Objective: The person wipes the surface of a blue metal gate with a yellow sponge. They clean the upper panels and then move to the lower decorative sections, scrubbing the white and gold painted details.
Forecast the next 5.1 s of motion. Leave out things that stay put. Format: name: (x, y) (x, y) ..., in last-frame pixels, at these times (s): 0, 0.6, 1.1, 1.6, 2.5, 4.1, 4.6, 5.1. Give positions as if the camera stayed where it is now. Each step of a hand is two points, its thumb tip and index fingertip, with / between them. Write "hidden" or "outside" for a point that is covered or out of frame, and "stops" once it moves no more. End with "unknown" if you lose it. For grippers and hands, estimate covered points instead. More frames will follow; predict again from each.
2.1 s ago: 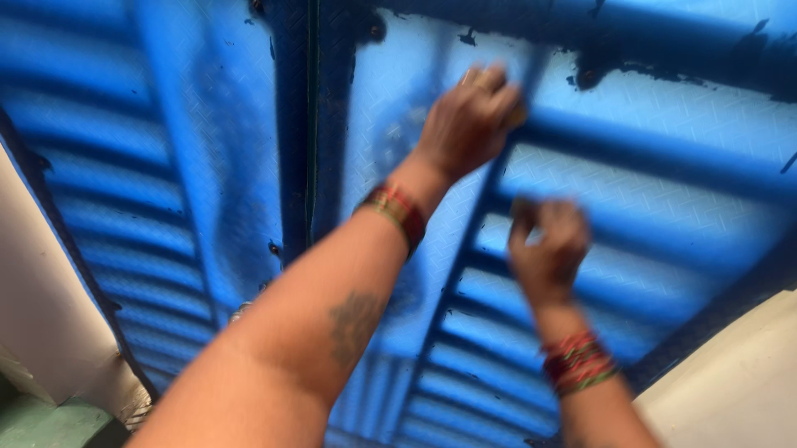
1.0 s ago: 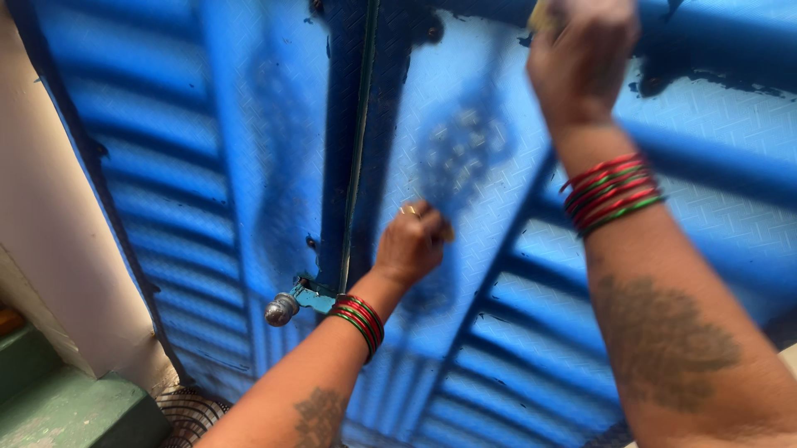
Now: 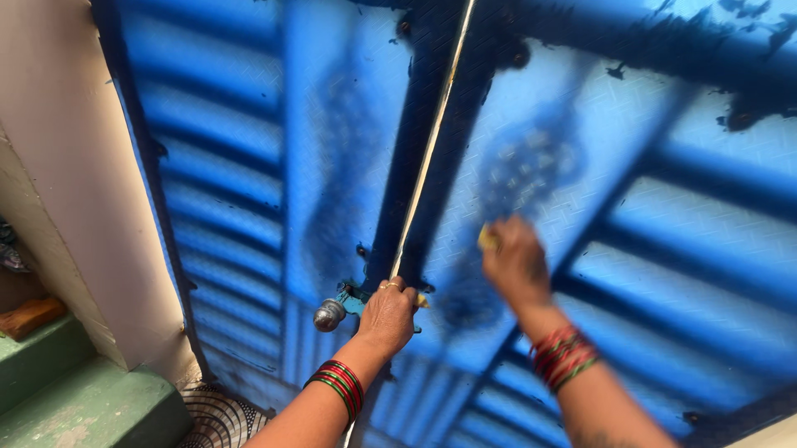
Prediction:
yellow sponge piece: (421, 300) (367, 269) (345, 288) (327, 294) (327, 319) hidden hidden outside
yellow sponge piece: (487, 238) outside hidden hidden (391, 363) hidden hidden outside
blue metal gate leaf: (610, 249) (610, 249) (610, 249) (610, 249) (606, 273) outside stops
blue gate latch with metal knob: (349, 307) (368, 306) (361, 308) (341, 290) (351, 313) hidden hidden hidden
left hand: (413, 310)/(415, 304) (365, 287)/(363, 278) (344, 289)/(339, 286) (325, 292)/(330, 291) (325, 315)/(330, 311) (470, 261)/(475, 249) (581, 269)/(597, 258) outside
right hand: (492, 244)/(493, 234) outside outside outside (393, 365)/(401, 338) unknown

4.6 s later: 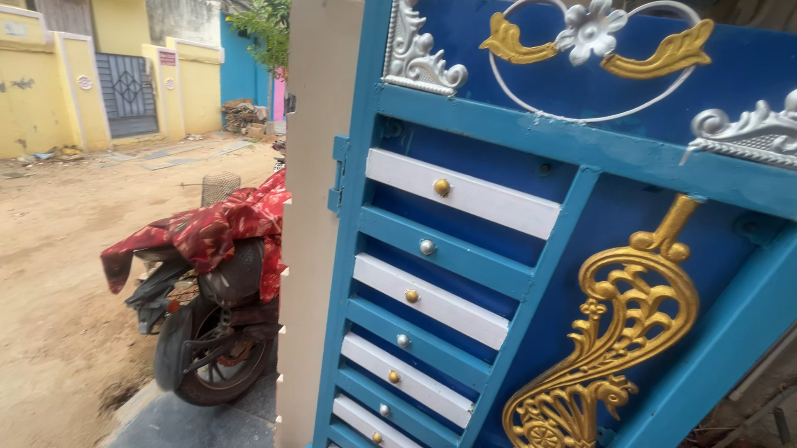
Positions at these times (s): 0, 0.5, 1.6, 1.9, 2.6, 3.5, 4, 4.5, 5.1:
yellow sponge piece: hidden (470, 284) hidden hidden (544, 103) (517, 105) (523, 91) (530, 74) (548, 42)
yellow sponge piece: hidden (613, 414) outside (761, 156) hidden outside (516, 105) (574, 119) (647, 136)
blue metal gate leaf: (536, 299) (536, 299) (523, 233) (506, 248) (460, 173) stops
left hand: (219, 361)/(217, 334) (459, 275)/(469, 251) (681, 137)/(691, 116) (706, 135)/(699, 129) (537, 105)/(544, 90) (503, 112)/(506, 105) (502, 125)/(506, 113) (512, 81)/(523, 60) (601, 128)/(602, 121)

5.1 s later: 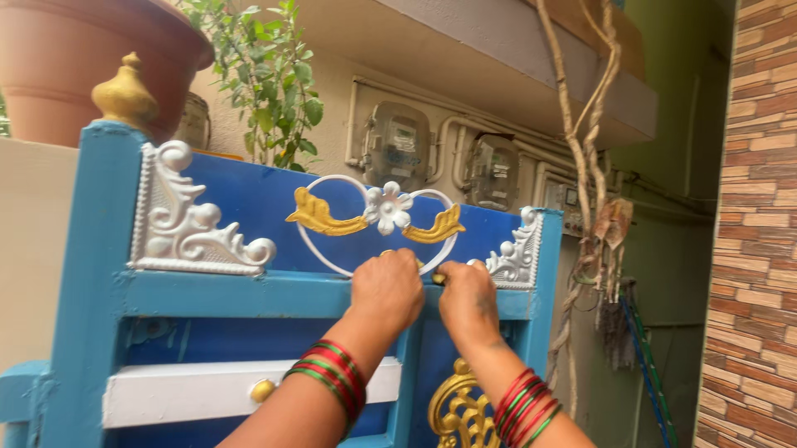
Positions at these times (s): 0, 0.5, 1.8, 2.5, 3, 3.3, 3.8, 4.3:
yellow sponge piece: (367, 217) (371, 193) hidden (217, 168) (180, 295) (130, 146) (130, 303) (291, 288)
yellow sponge piece: (440, 277) (395, 283) (372, 224) (339, 178) (157, 174) (181, 277) (110, 210) (431, 291)
left hand: (407, 276)/(403, 269) (350, 213)/(362, 191) (321, 208)/(330, 197) (198, 177)/(213, 162) (157, 290)/(169, 269) (111, 157)/(117, 130) (95, 312)/(109, 272) (270, 292)/(284, 271)
right hand: (447, 277)/(437, 268) (421, 269)/(409, 259) (371, 224)/(373, 217) (332, 188)/(334, 182) (170, 173)/(157, 163) (195, 275)/(184, 270) (126, 205)/(113, 206) (418, 292)/(419, 278)

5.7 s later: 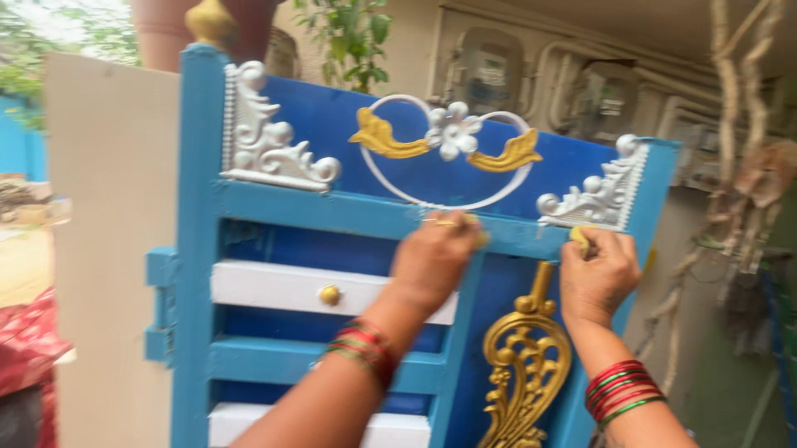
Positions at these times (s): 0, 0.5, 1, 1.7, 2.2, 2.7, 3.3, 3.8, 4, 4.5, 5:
yellow sponge piece: (477, 233) (442, 205) (438, 228) (420, 217) (423, 221) (409, 227) (452, 258) (476, 230) (354, 202) (290, 197) (293, 197)
yellow sponge piece: (580, 239) (580, 237) (581, 242) (616, 246) (576, 240) (513, 218) (512, 223) (513, 222) (511, 223) (349, 219) (407, 227)
left hand: (466, 240)/(475, 228) (459, 216)/(461, 210) (442, 233)/(443, 223) (413, 228)/(418, 206) (413, 226)/(420, 208) (395, 229)/(400, 210) (434, 256)/(433, 249) (450, 230)/(450, 228) (357, 204)/(347, 196) (292, 207)/(279, 186) (295, 206)/(282, 185)
right hand: (580, 241)/(585, 232) (576, 243)/(582, 234) (579, 244)/(582, 240) (583, 243)/(589, 232) (551, 230)/(559, 223) (510, 218)/(516, 206) (506, 222)/(511, 213) (508, 222)/(513, 216) (507, 224)/(513, 217) (360, 232)/(358, 215) (406, 236)/(405, 220)

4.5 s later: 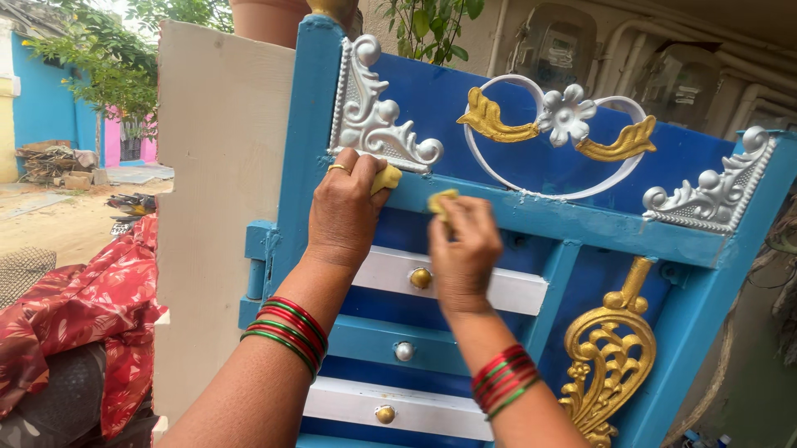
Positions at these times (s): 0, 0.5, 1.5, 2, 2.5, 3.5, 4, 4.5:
yellow sponge piece: (387, 178) (390, 179) (335, 160) (369, 179) (375, 253) (375, 249) hidden hidden
yellow sponge piece: (441, 204) (502, 216) (528, 197) (526, 198) (437, 241) (494, 266) (504, 266) (513, 266)
left hand: (388, 189)/(379, 166) (390, 187)/(382, 165) (337, 169)/(339, 145) (364, 185)/(368, 166) (358, 257)/(374, 239) (357, 252)/(368, 237) (491, 271)/(492, 267) (455, 261)/(453, 261)
right hand: (451, 218)/(452, 200) (499, 224)/(501, 208) (533, 214)/(530, 202) (529, 212)/(526, 200) (451, 254)/(445, 232) (503, 272)/(478, 254) (531, 280)/(517, 265) (530, 276)/(514, 263)

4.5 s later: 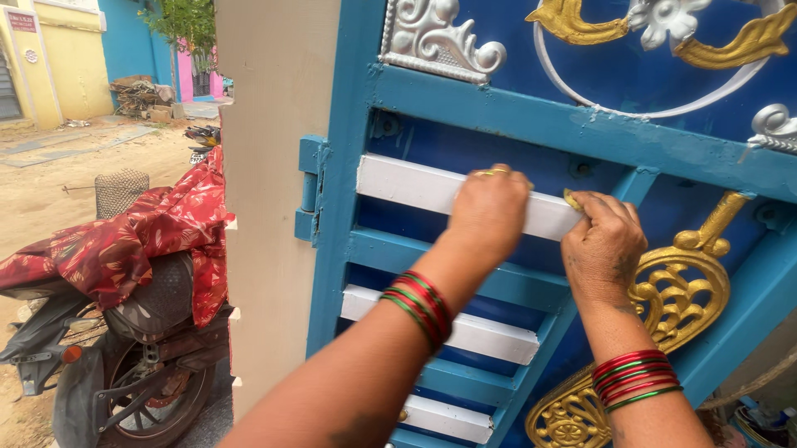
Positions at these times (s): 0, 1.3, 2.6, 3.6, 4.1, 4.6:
yellow sponge piece: (573, 199) (513, 184) (570, 200) (485, 182) (446, 173) (573, 203)
left hand: (509, 190)/(506, 190) (395, 171)/(400, 162) (490, 197)/(484, 194) (409, 170)/(410, 164) stops
right hand: (590, 210)/(574, 195) (524, 196)/(509, 178) (590, 212)/(572, 196) (441, 183)/(430, 171) (466, 195)/(460, 180) (597, 219)/(575, 195)

